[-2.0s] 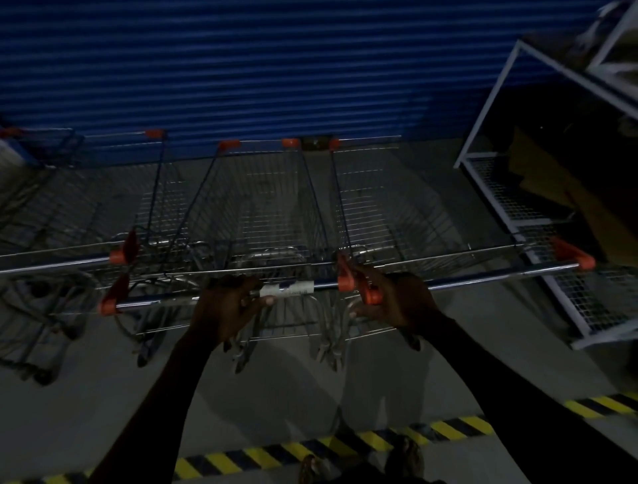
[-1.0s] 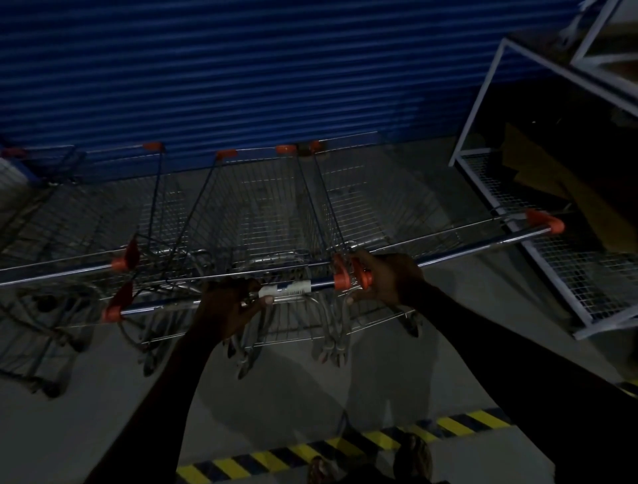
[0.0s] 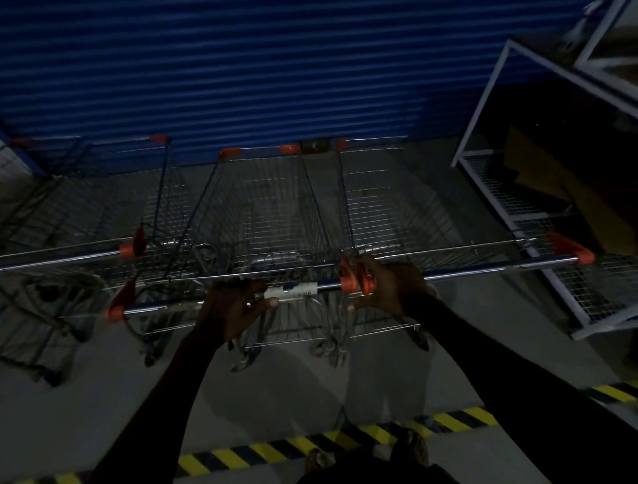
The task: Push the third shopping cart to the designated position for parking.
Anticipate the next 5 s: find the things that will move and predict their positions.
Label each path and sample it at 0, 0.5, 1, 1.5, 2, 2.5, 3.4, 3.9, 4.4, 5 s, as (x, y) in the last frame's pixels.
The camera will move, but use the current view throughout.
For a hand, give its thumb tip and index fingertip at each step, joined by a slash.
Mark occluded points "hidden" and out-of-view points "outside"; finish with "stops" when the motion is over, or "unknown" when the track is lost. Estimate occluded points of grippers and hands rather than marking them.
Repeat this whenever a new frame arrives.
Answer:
wire shopping cart with red corners: (414, 222) (411, 219) (407, 219) (401, 215) stops
wire shopping cart with white handle label: (259, 237) (258, 231) (261, 233) (261, 233) (261, 233) (261, 232) (275, 232) stops
left hand: (273, 295)/(263, 286) (349, 302)/(339, 269) (365, 300)/(356, 274) (366, 300)/(358, 274) (361, 297)/(352, 276) (366, 300)/(354, 273) (240, 354)/(225, 326) (47, 405)/(24, 373) (11, 346)/outside outside
right hand: (346, 308)/(354, 252) (353, 303)/(356, 254) (375, 298)/(369, 273) (369, 289)/(362, 255) (365, 290)/(359, 256) (358, 295)/(360, 259) (288, 350)/(265, 318) (99, 387)/(82, 354) (46, 312)/(43, 279) (72, 287)/(85, 260)

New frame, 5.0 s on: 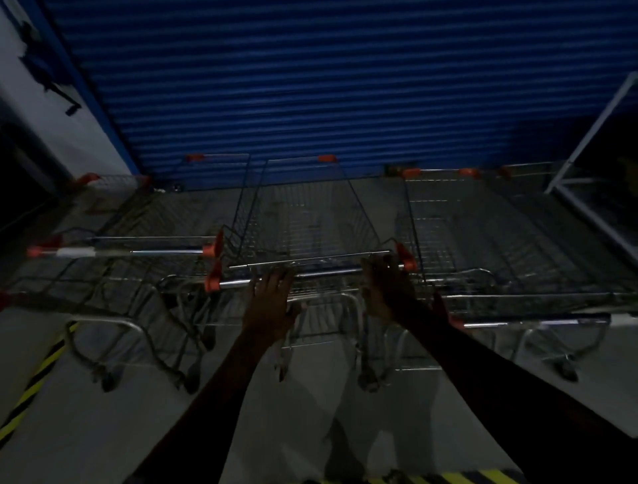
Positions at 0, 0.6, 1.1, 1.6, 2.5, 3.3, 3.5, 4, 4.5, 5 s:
wire shopping cart with red corners: (583, 234) (583, 234) (583, 234) (583, 234) (583, 234) (583, 234) (583, 234) (583, 234) (610, 239) (605, 238)
wire shopping cart with white handle label: (483, 254) (483, 254) (483, 254) (478, 248) (482, 246) (491, 243) (491, 243) (491, 243) (495, 247) (503, 247)
wire shopping cart with plain handle: (304, 230) (314, 248) (318, 252) (312, 254) (303, 251) (300, 241) stops
left hand: (302, 304)/(292, 273) (289, 310)/(279, 295) (307, 319)/(297, 306) (406, 335)/(405, 291) (454, 322)/(448, 288) (478, 320)/(464, 289) (523, 323)/(508, 297) outside outside outside
right hand: (369, 297)/(371, 270) (359, 320)/(363, 306) (378, 325)/(385, 310) (432, 332)/(453, 317) (453, 330)/(449, 310) (475, 334)/(470, 304) (544, 333)/(531, 300) outside outside outside

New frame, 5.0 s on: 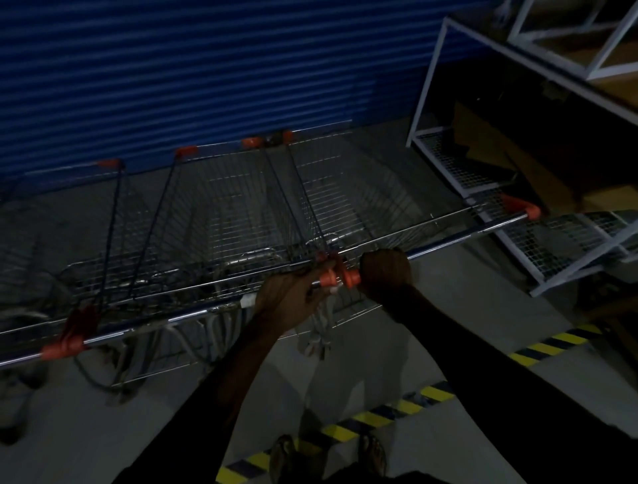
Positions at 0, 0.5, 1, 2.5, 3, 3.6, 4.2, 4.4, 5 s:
wire shopping cart with red corners: (364, 202) (362, 198) (373, 202) (367, 204) (374, 203) (376, 202) stops
left hand: (333, 285)/(329, 257) (325, 292)/(322, 262) (326, 290)/(322, 259) (335, 292)/(332, 260) (334, 292)/(329, 261) (334, 297)/(330, 260) (212, 348)/(202, 311) (112, 381)/(98, 345) (34, 375)/(38, 344)
right hand: (367, 282)/(373, 279) (350, 277)/(353, 274) (357, 267)/(360, 274) (354, 292)/(366, 286) (349, 289)/(361, 288) (350, 287)/(354, 281) (249, 317)/(250, 292) (173, 350)/(177, 318) (7, 379)/(41, 324)

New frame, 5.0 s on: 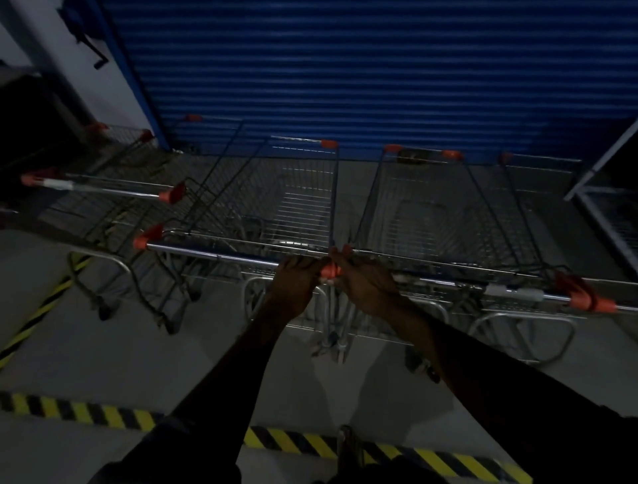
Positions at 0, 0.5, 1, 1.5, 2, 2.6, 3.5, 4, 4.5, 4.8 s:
wire shopping cart with red corners: (70, 185) (70, 185) (70, 185) (70, 185) (70, 185) (70, 185) (57, 192) (40, 185) (28, 179) (21, 172)
left hand: (317, 284)/(323, 263) (324, 276)/(326, 262) (247, 285)/(259, 253) (120, 276)/(128, 246) (56, 231)/(52, 202) (16, 206)/(17, 177) outside outside outside outside
right hand: (327, 279)/(333, 249) (330, 272)/(335, 251) (277, 281)/(283, 257) (169, 279)/(171, 249) (78, 228)/(69, 206) (27, 217)/(26, 195) outside outside outside outside/(1, 178)

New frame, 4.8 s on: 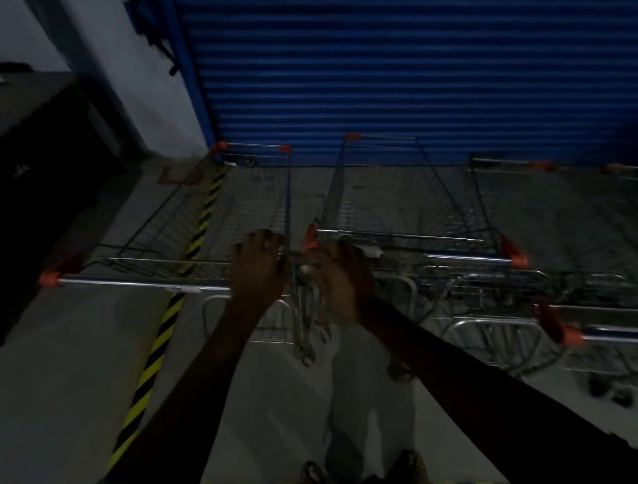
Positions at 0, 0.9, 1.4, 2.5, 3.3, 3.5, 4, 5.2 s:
wire shopping cart with taped handle: (399, 210) (376, 227) (373, 240) (392, 249) (386, 249) (387, 250) (392, 248) (399, 244)
left hand: (282, 266)/(278, 245) (360, 290)/(354, 279) (400, 317)/(377, 297) (450, 331)/(428, 314) (445, 334)/(425, 319) (445, 335)/(425, 317) (440, 337)/(422, 316) (183, 325)/(175, 282)
right hand: (312, 266)/(315, 254) (437, 295)/(427, 276) (436, 315)/(428, 298) (469, 335)/(476, 313) (475, 337)/(466, 319) (478, 337)/(467, 320) (478, 338)/(466, 321) (214, 324)/(214, 286)

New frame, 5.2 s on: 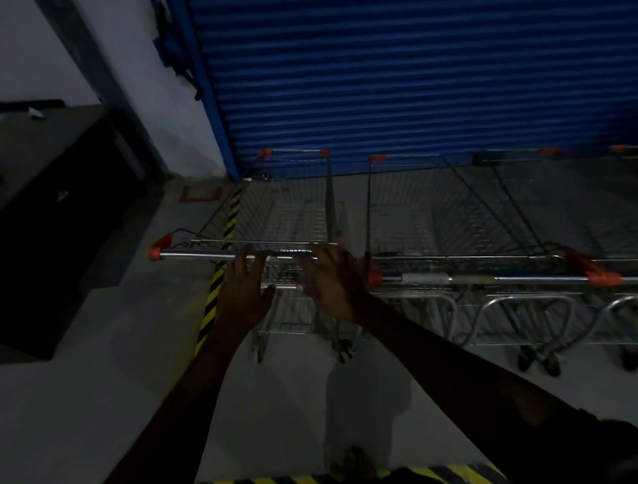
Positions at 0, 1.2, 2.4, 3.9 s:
wire shopping cart with red corners: (274, 218) (258, 235) (271, 225) (276, 222)
left hand: (272, 292)/(265, 254) (264, 281)/(264, 278) (269, 271)/(271, 260) (363, 270)/(369, 255)
right hand: (302, 286)/(298, 256) (313, 282)/(312, 269) (309, 277)/(313, 267) (396, 293)/(382, 269)

